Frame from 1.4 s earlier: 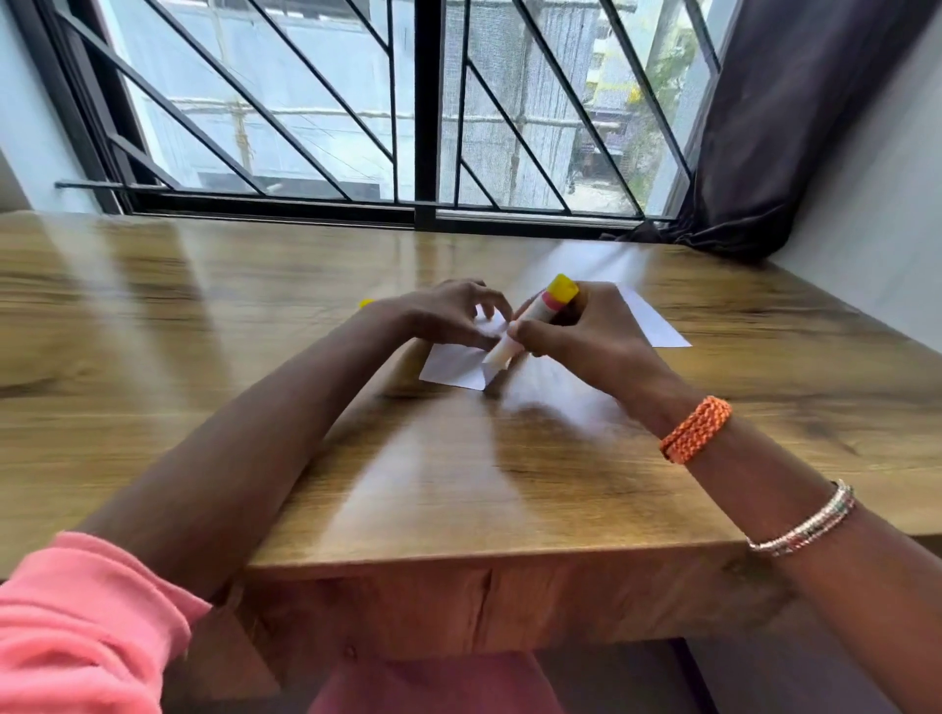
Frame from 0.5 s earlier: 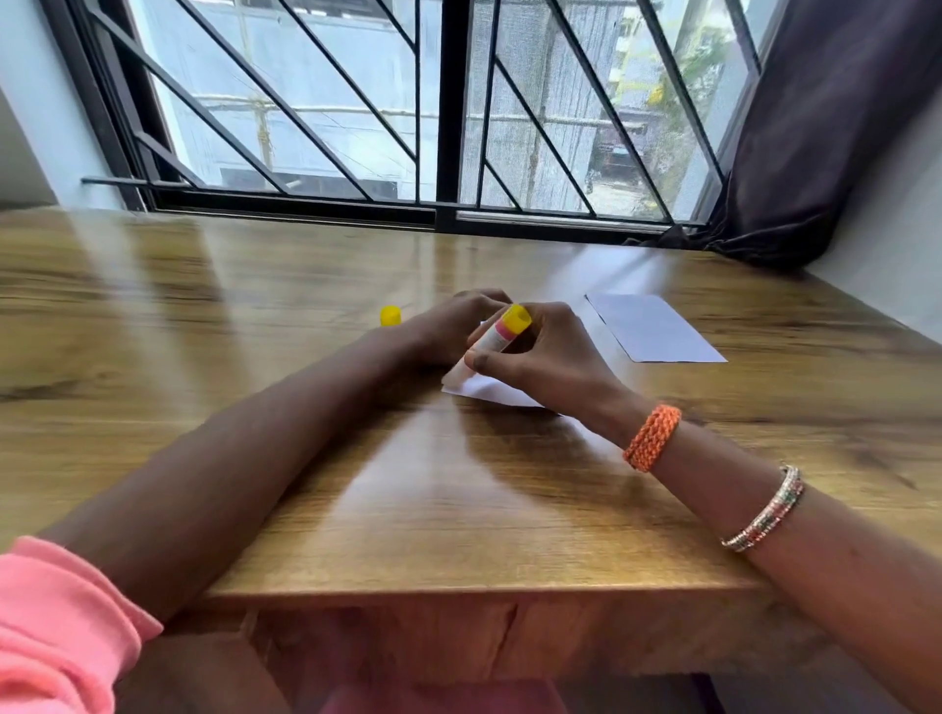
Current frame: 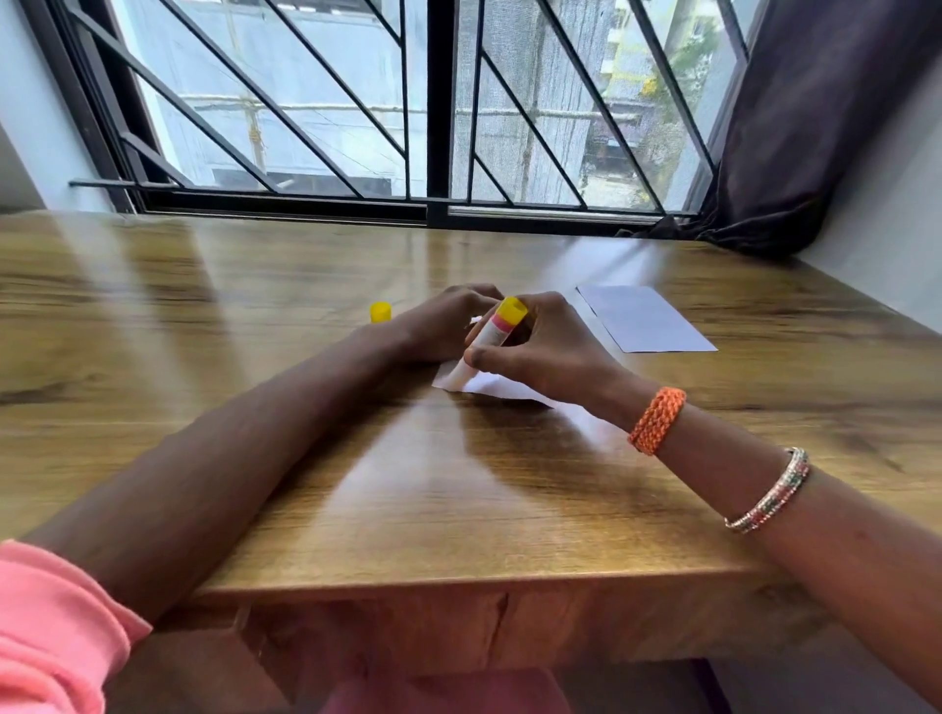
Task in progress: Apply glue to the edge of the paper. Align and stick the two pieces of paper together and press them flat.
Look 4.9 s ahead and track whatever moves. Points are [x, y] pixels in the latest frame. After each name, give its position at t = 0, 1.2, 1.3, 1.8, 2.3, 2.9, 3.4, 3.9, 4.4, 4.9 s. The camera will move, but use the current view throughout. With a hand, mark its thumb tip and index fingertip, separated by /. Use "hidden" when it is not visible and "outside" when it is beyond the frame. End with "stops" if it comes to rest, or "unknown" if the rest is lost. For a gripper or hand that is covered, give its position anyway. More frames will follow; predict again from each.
glue stick with yellow base: [486, 342] [570, 355] [583, 356] [616, 353] [544, 230] [543, 219] [583, 214] [530, 258] stops
white paper sheet with faint writing: [487, 380] [500, 360] [501, 360] [501, 358] [497, 349] [503, 358] [514, 333] [463, 438] [477, 438] [477, 438]
white paper sheet: [643, 318] [643, 318] [643, 318] [643, 318] [643, 318] [643, 318] [643, 318] [643, 318] [643, 318] [664, 310]
left hand: [485, 342]/[505, 328] [490, 328]/[516, 326] [492, 327]/[516, 327] [492, 327]/[514, 327] [455, 276]/[466, 270] [483, 297]/[479, 293] [484, 254]/[484, 237] [523, 375]/[545, 376] [538, 340]/[552, 332] [523, 310]/[549, 313]
right hand: [469, 354]/[471, 350] [546, 364]/[549, 365] [558, 364]/[559, 366] [590, 357]/[591, 364] [538, 240]/[546, 236] [537, 217]/[536, 239] [565, 204]/[572, 233] [512, 283]/[525, 276] [643, 274]/[636, 283] [644, 283]/[644, 284]

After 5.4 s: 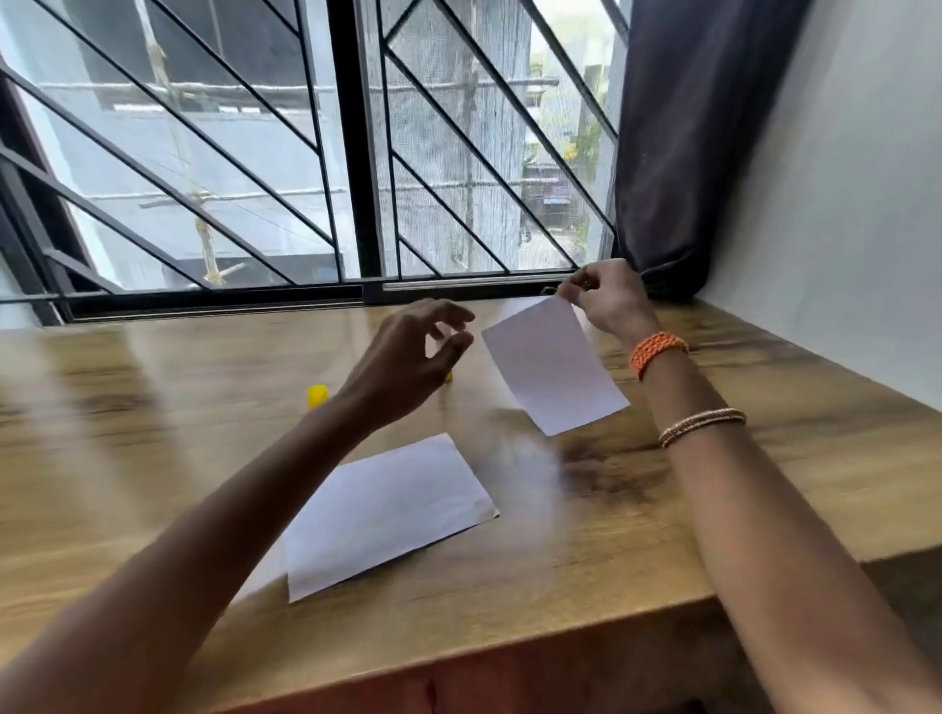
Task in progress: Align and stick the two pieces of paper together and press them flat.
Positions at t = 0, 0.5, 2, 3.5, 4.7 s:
white paper sheet: [553, 365] [437, 402] [307, 674] [323, 606] outside
left hand: [470, 333]/[476, 317] [389, 292]/[390, 297] [283, 498]/[290, 474] [301, 472]/[234, 414] [278, 471]/[284, 446]
right hand: [560, 287]/[563, 289] [429, 260]/[450, 247] [436, 457]/[454, 442] [440, 458]/[458, 457] [432, 459]/[451, 459]

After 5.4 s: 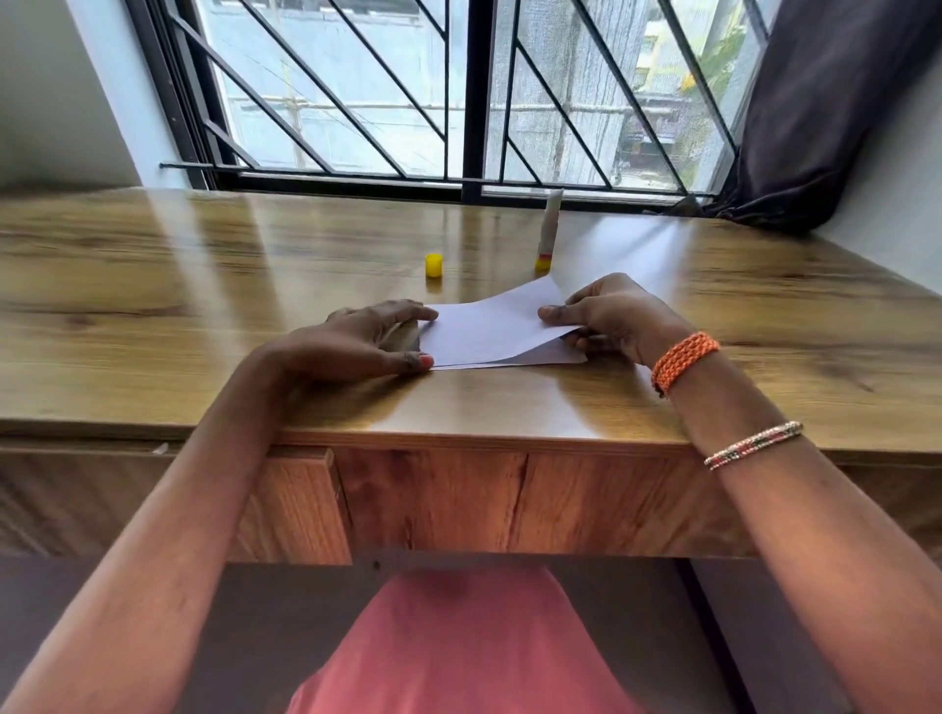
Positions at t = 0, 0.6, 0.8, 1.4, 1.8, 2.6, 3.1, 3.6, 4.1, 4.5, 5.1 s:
white paper sheet with faint writing: [543, 355] [543, 355] [543, 355] [543, 355] [543, 355] [543, 355] [503, 378] [496, 385] [488, 389] [497, 401] [512, 364]
white paper sheet: [493, 325] [494, 328] [495, 328] [496, 328] [498, 327] [499, 334] [498, 338] [496, 343] [494, 347] [494, 346] [495, 317]
left hand: [437, 364]/[444, 312] [432, 373]/[430, 292] [424, 369]/[423, 288] [436, 359]/[433, 300] [443, 361]/[435, 304] [438, 370]/[435, 312] [427, 371]/[437, 313] [413, 365]/[435, 313] [409, 359]/[439, 311] [440, 364]/[438, 309] [448, 333]/[428, 286]
right hand: [535, 314]/[551, 309] [539, 316]/[556, 316] [540, 317]/[554, 316] [540, 315]/[558, 320] [539, 315]/[557, 318] [540, 327]/[577, 338] [538, 330]/[577, 345] [540, 339]/[574, 356] [543, 344]/[572, 364] [540, 348]/[562, 350] [520, 322]/[559, 328]

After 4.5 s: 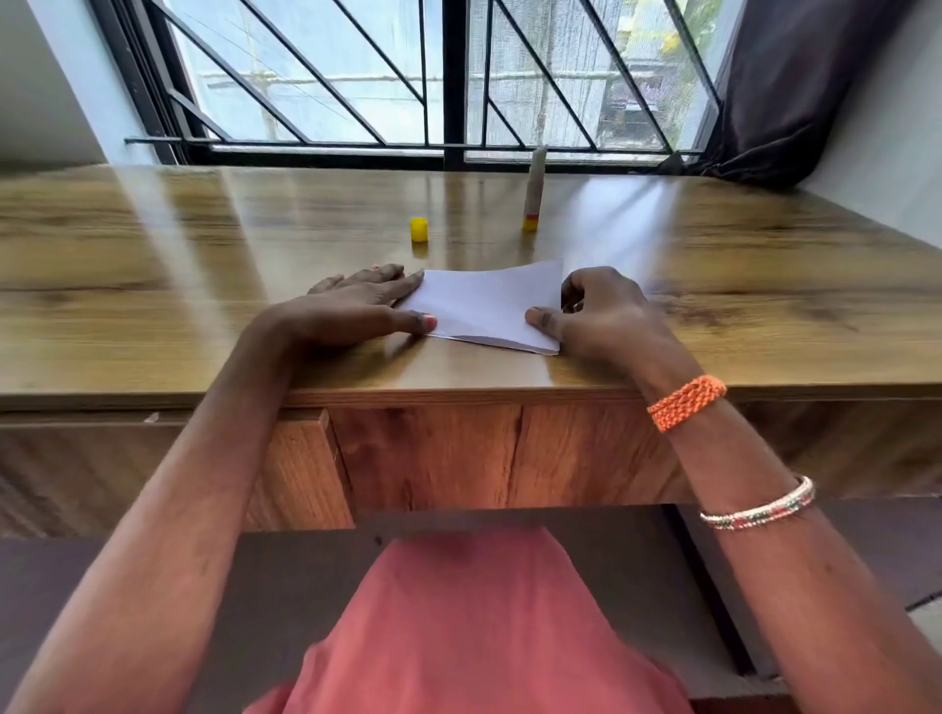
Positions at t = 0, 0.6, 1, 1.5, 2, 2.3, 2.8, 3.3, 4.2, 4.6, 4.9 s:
white paper sheet with faint writing: [489, 343] [503, 311] [472, 276] [466, 297] stops
white paper sheet: [483, 306] [478, 256] [488, 190] [461, 238] [449, 255] [452, 263] [447, 261] [452, 258] [460, 261] stops
left hand: [430, 325]/[425, 273] [436, 295]/[413, 251] [410, 310]/[390, 241] [383, 272]/[403, 281] [394, 278]/[409, 269] [399, 278]/[408, 272] [407, 280]/[405, 274] [405, 289]/[408, 280] [414, 298]/[425, 276] [414, 301]/[423, 280] [415, 303]/[428, 268]
right hand: [529, 305]/[550, 307] [508, 281]/[547, 285] [550, 239]/[561, 241] [525, 286]/[535, 280] [516, 290]/[523, 287] [518, 291]/[537, 288] [519, 296]/[537, 290] [523, 296]/[543, 282] [525, 298]/[543, 279] [525, 299]/[544, 279] [530, 293]/[552, 272]

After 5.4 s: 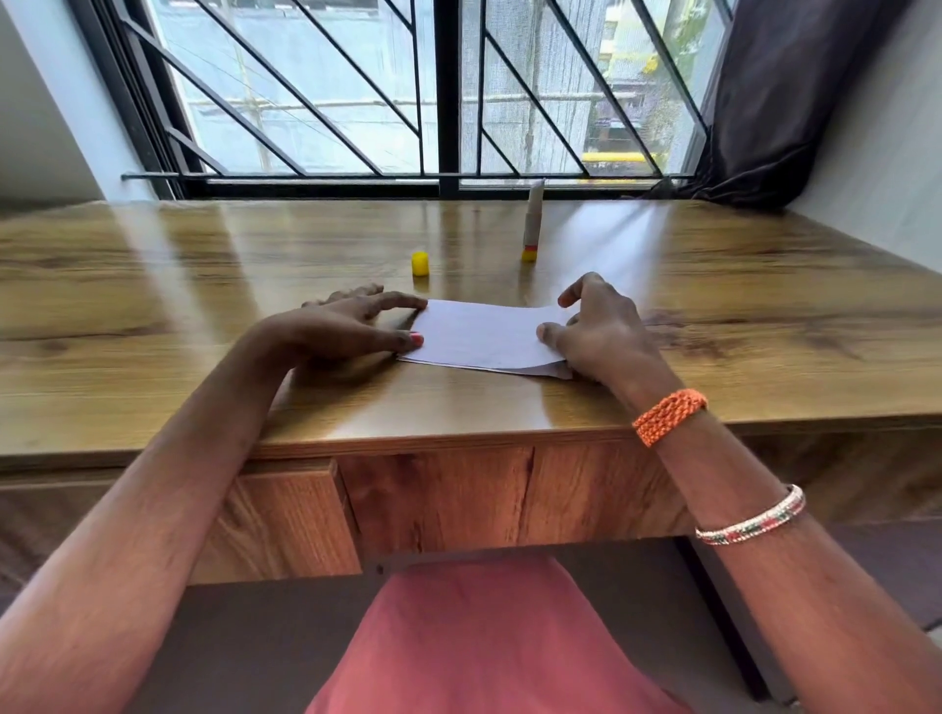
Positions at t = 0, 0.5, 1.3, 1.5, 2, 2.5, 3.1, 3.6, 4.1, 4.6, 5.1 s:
left hand: [421, 342]/[431, 303] [421, 343]/[431, 302] [420, 344]/[431, 304] [415, 343]/[427, 299] [418, 346]/[420, 305] [418, 346]/[426, 304] [425, 344]/[423, 302] [419, 339]/[424, 297] [416, 344]/[422, 301] [418, 343]/[424, 301] [408, 348]/[407, 295]
right hand: [539, 320]/[562, 294] [540, 325]/[566, 294] [554, 317]/[571, 304] [412, 319]/[434, 301] [508, 320]/[538, 294] [509, 366]/[560, 323] [396, 379]/[433, 332] [451, 355]/[491, 333] [488, 369]/[522, 327] [404, 342]/[415, 311] [476, 323]/[528, 290]

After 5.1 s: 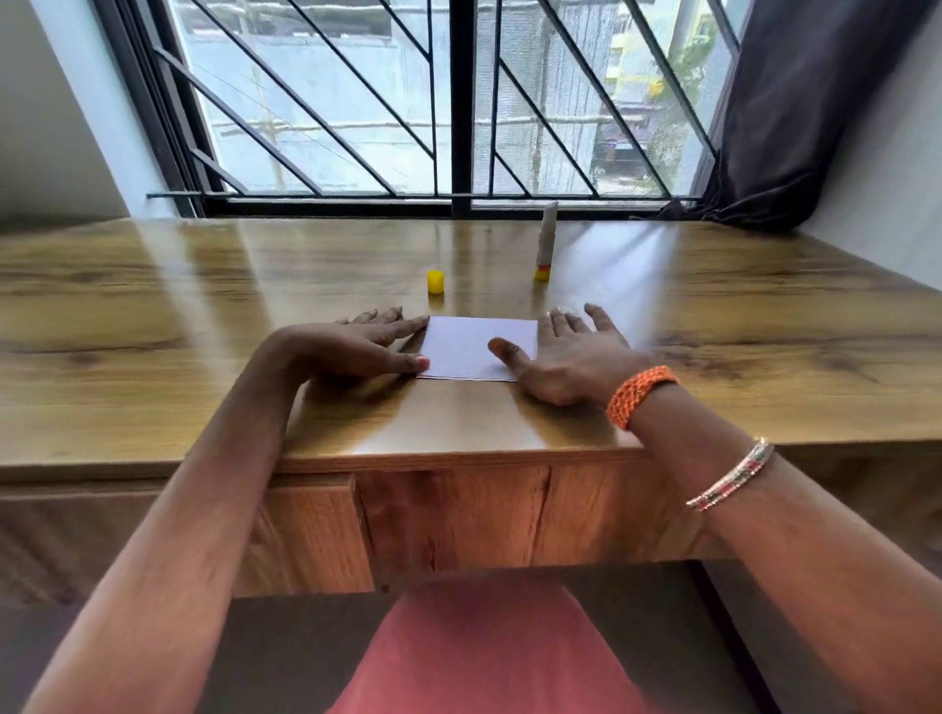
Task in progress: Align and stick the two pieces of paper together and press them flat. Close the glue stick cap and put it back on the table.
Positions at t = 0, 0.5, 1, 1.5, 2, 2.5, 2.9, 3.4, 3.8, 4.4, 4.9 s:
white paper sheet: [480, 347] [480, 347] [480, 347] [480, 347] [480, 347] [480, 347] [480, 347] [480, 347] [498, 341] [528, 357] [578, 345]
left hand: [430, 366]/[429, 314] [442, 379]/[417, 321] [445, 379]/[424, 312] [450, 386]/[429, 322] [437, 381]/[427, 322] [436, 378]/[426, 321] [434, 385]/[427, 321] [424, 330]/[423, 302] [445, 306]/[430, 315] [464, 317]/[441, 308] [498, 292]/[484, 292]
right hand: [498, 343]/[548, 311] [435, 365]/[423, 343] [430, 342]/[427, 313] [428, 345]/[434, 309] [536, 338]/[527, 309] [428, 385]/[428, 344] [585, 367]/[575, 344] [467, 306]/[464, 293] [472, 303]/[468, 306] [469, 309]/[462, 296] [520, 303]/[525, 290]

